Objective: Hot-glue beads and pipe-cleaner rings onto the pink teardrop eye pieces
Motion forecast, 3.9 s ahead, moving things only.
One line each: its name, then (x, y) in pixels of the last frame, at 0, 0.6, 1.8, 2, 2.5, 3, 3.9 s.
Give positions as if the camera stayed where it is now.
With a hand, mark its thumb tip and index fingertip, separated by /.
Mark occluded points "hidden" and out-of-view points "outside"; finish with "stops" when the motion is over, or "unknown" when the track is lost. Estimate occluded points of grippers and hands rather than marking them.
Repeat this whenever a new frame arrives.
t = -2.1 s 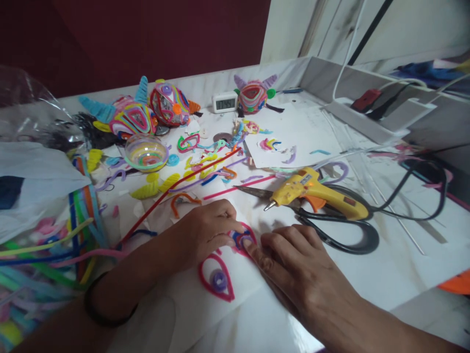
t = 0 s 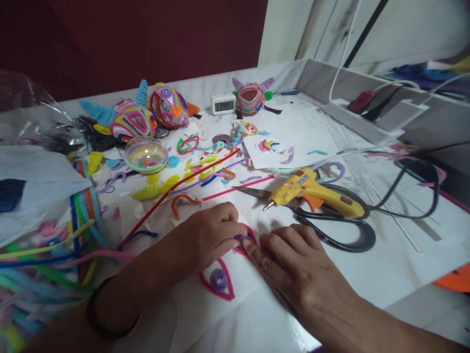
yellow hot glue gun: (307, 188) (307, 188) (317, 182) (325, 189) (320, 194) (315, 198) (304, 204)
right hand: (264, 261)/(243, 244) (286, 250)/(270, 238) (330, 194)/(320, 193) (346, 219)/(329, 209) unknown

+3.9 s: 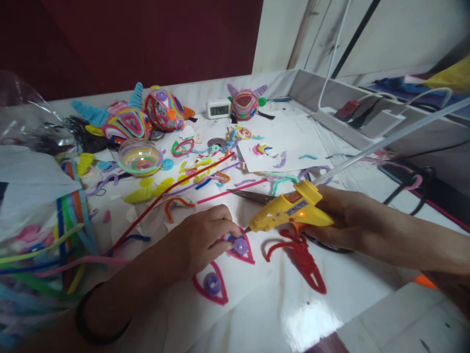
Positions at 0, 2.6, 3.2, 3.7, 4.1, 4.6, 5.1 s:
yellow hot glue gun: (295, 207) (309, 187) (303, 189) stops
right hand: (303, 234)/(288, 215) (316, 205)/(335, 206) (269, 263)/(261, 267) (250, 252)/(242, 250) (249, 252)/(237, 244) (248, 251)/(242, 253) (250, 249)/(241, 255)

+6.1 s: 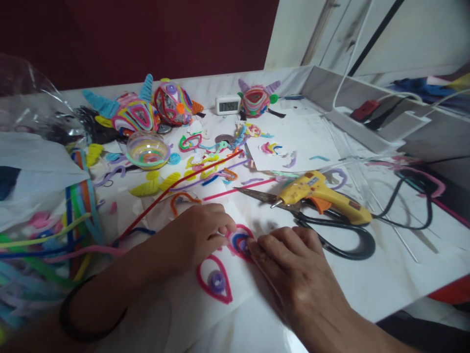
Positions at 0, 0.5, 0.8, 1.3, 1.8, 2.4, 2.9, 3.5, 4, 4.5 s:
yellow hot glue gun: (314, 190) (314, 190) (314, 190) (314, 190) (314, 190) (314, 190) (314, 190) (317, 189) (335, 191) (333, 223)
left hand: (221, 236)/(231, 239) (225, 235)/(235, 237) (233, 235)/(244, 240) (230, 247)/(233, 253) (238, 243)/(235, 251) (238, 247)/(240, 248) (233, 246)/(241, 247) (234, 241)/(238, 249) (233, 241)/(240, 246) (232, 243)/(242, 244)
right hand: (256, 252)/(246, 250) (254, 254)/(245, 249) (258, 249)/(246, 249) (257, 253)/(247, 253) (258, 252)/(247, 252) (259, 252)/(247, 250) (304, 231)/(296, 219) (327, 198)/(318, 194) (341, 213)/(333, 208) (329, 248)/(320, 229)

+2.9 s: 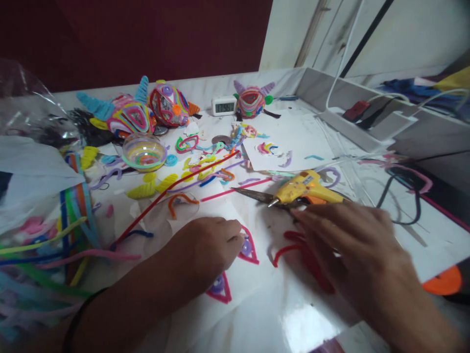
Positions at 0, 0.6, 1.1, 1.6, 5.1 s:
yellow hot glue gun: (309, 187) (312, 188) (330, 190) (328, 222) (317, 220)
right hand: (300, 229)/(292, 218) (321, 197)/(313, 192) (335, 211)/(327, 206) (324, 245)/(315, 227) (318, 243)/(309, 228)

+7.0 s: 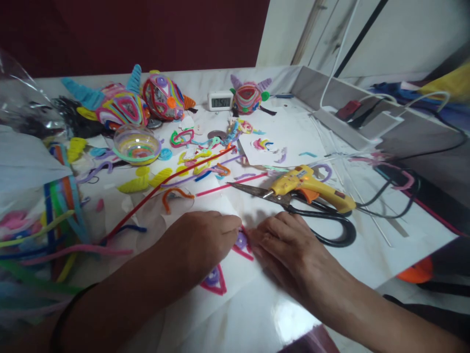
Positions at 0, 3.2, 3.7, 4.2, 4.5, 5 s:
right hand: (258, 247)/(250, 250) (257, 247)/(265, 262) (257, 248)/(263, 262) (253, 247)/(264, 264) (257, 248)/(261, 264) (340, 199)/(340, 183)

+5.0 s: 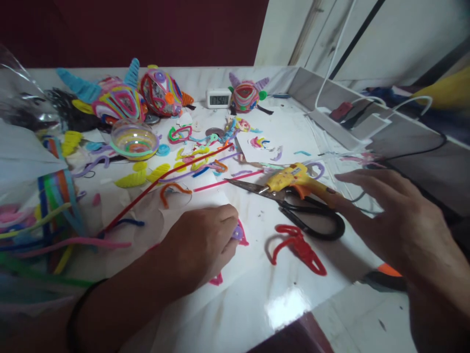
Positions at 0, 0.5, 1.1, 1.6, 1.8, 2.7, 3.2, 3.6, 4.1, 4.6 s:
yellow hot glue gun: (300, 178) (300, 178) (300, 178) (300, 178) (300, 178) (300, 178) (300, 178) (298, 178) (317, 195) (303, 214)
right hand: (330, 194)/(331, 180) (313, 216)/(304, 209) (260, 249)/(237, 245) (260, 242)/(253, 243) (257, 241)/(251, 244) (261, 243)/(250, 243) (316, 195)/(314, 187) (315, 189)/(317, 191) (342, 210)/(328, 202) (317, 240)/(308, 225)

